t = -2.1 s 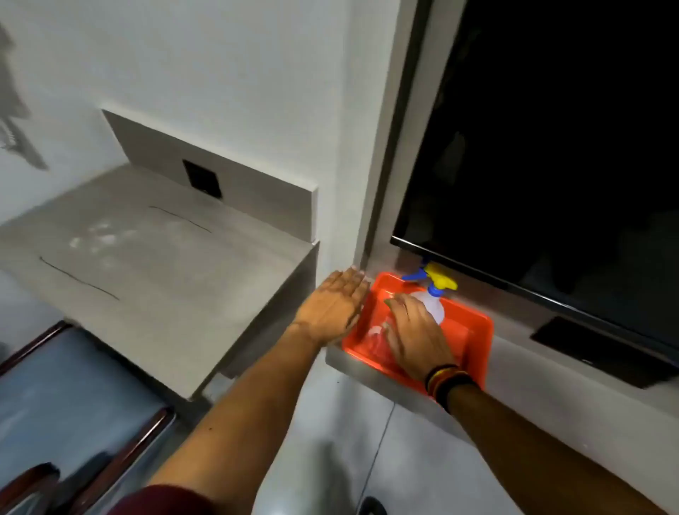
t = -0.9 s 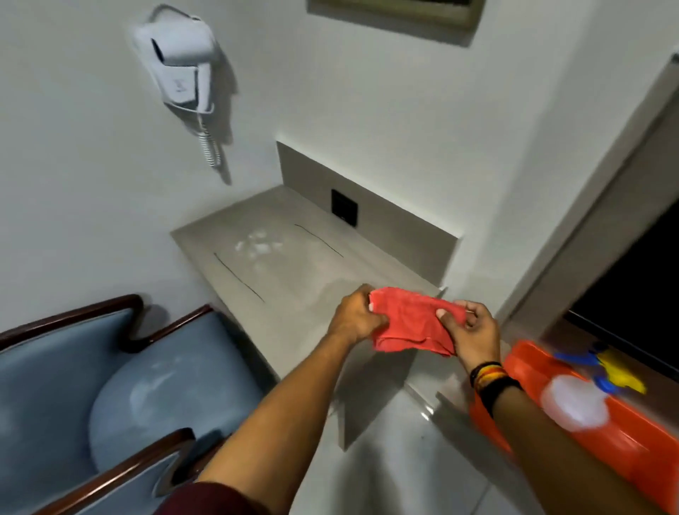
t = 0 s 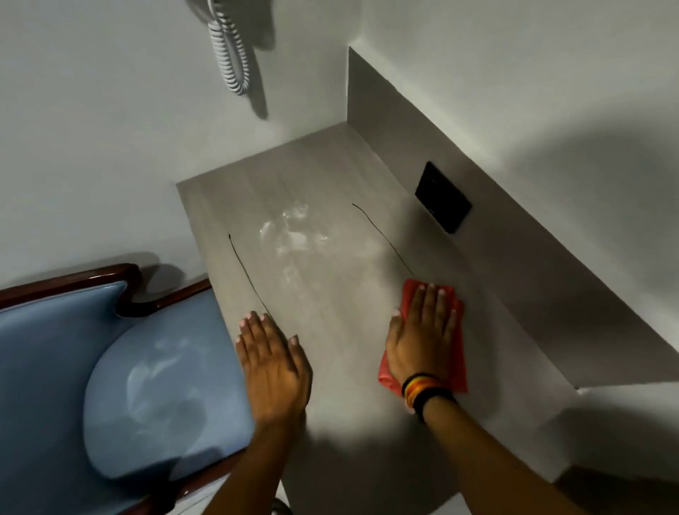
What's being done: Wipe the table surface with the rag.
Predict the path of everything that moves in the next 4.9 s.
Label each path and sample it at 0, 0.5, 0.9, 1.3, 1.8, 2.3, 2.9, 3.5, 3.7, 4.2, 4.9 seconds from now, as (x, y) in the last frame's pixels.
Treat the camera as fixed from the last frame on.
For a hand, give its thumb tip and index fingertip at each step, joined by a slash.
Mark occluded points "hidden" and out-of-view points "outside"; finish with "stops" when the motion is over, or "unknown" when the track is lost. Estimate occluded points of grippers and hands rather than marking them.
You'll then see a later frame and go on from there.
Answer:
red rag: (424, 338) (432, 310) (433, 314) (415, 287) (399, 263) (385, 248) (371, 219) (396, 278) (451, 379) (338, 203) (293, 257)
left hand: (289, 338)/(257, 315) (283, 317)/(254, 298) (275, 305)/(253, 284) (271, 303)/(247, 282) (271, 305)/(246, 284) (271, 305)/(246, 283) (272, 303)/(246, 282) (271, 304)/(246, 283) (270, 305)/(245, 284) (272, 308)/(248, 284) (263, 309)/(238, 284)
right hand: (397, 315)/(424, 292) (407, 295)/(417, 269) (408, 302)/(411, 276) (392, 280)/(394, 256) (376, 258)/(377, 237) (363, 246)/(367, 226) (351, 214)/(354, 195) (375, 271)/(381, 247) (433, 365)/(454, 341) (315, 201)/(321, 179) (270, 263)/(260, 240)

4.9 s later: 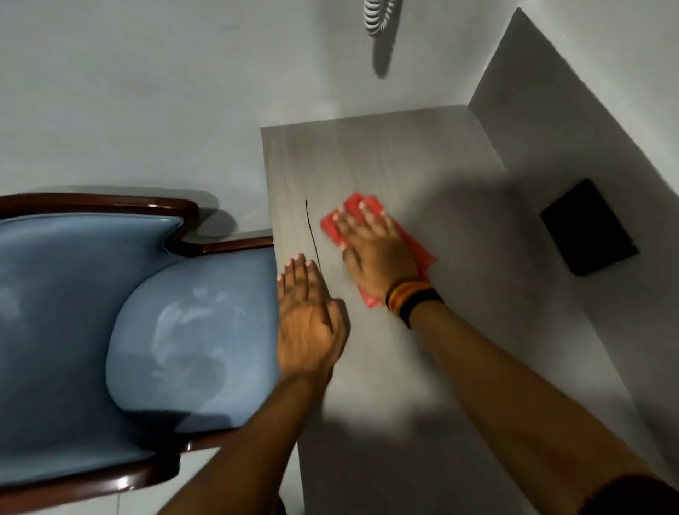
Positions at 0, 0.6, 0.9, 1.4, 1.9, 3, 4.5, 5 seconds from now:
red rag: (375, 248) (369, 361) (372, 418) (345, 309) (321, 186) (337, 228) (372, 266) (377, 324)
left hand: (328, 300)/(305, 261) (296, 300)/(283, 262) (280, 268)/(271, 229) (282, 262)/(265, 231) (281, 264)/(267, 234) (283, 260)/(261, 224) (282, 255)/(264, 222) (346, 297)/(356, 283)
right hand: (346, 247)/(340, 217) (328, 347)/(344, 305) (334, 412)/(341, 363) (317, 304)/(321, 267) (293, 176)/(301, 152) (308, 228)/(310, 198) (343, 263)/(346, 232) (376, 337)/(410, 314)

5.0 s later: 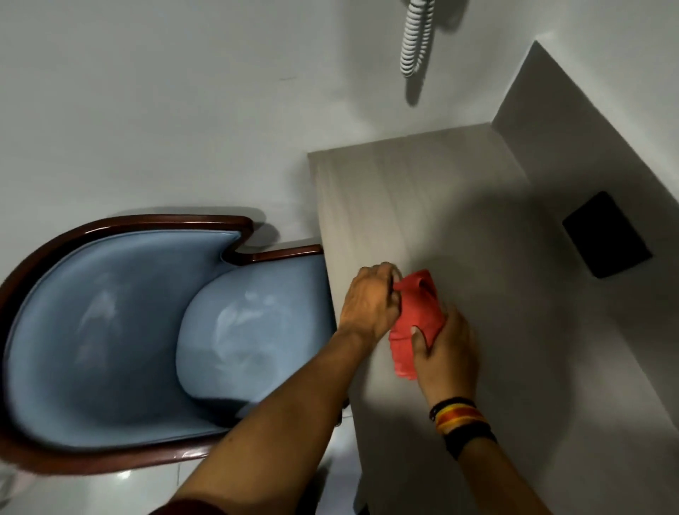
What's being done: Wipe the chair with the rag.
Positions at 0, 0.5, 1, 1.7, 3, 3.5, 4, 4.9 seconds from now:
red rag: (416, 321) (260, 342) (268, 342) (252, 369) (227, 318) (216, 313) (251, 383) (281, 364)
left hand: (388, 298)/(396, 286) (247, 307)/(246, 296) (216, 310)/(224, 298) (195, 324)/(194, 305) (206, 317)/(206, 298) (221, 302)/(215, 285) (242, 370)/(221, 384) (270, 360)/(254, 362)
right hand: (415, 332)/(444, 313) (261, 346)/(270, 339) (268, 344)/(290, 324) (239, 380)/(232, 357) (241, 307)/(253, 291) (271, 312)/(279, 293) (271, 313)/(280, 295) (290, 371)/(297, 361)

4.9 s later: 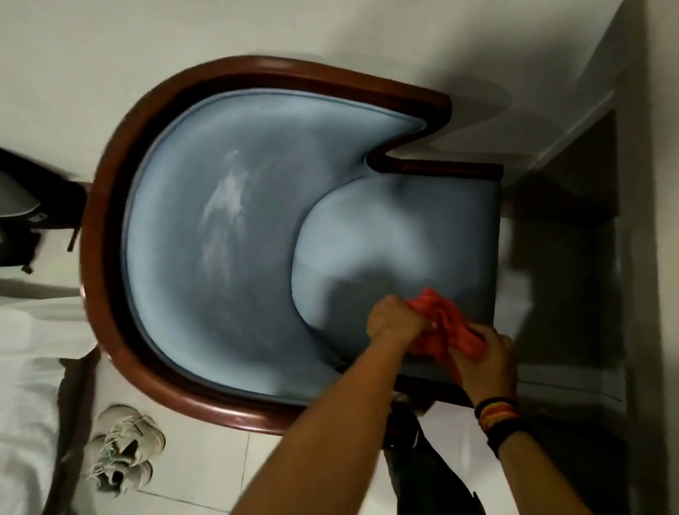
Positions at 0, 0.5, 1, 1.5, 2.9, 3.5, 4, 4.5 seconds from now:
red rag: (442, 331) (245, 374) (225, 326) (246, 351) (224, 268) (275, 162) (242, 163) (210, 228)
left hand: (435, 326)/(403, 316) (227, 275)/(231, 270) (130, 257)/(142, 252) (125, 245)/(137, 236) (133, 199)/(147, 197) (135, 201)/(152, 202) (135, 201)/(140, 199) (136, 197)/(166, 197)
right hand: (451, 343)/(460, 332) (225, 370)/(241, 306) (220, 294)/(248, 277) (241, 321)/(259, 300) (220, 251)/(255, 239) (300, 153)/(292, 148) (245, 152)/(281, 155) (206, 225)/(240, 203)

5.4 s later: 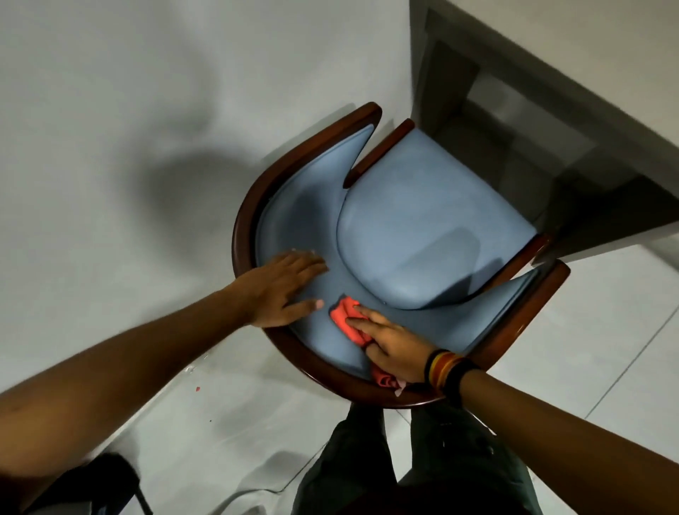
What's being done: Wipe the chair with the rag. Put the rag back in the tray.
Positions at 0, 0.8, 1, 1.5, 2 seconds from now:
red rag: (364, 338) (422, 267) (480, 255) outside outside
left hand: (321, 301)/(324, 267) (391, 246)/(392, 232) (439, 243)/(433, 221) outside outside
right hand: (371, 344)/(350, 315) (437, 290)/(431, 278) (520, 260)/(508, 239) outside outside

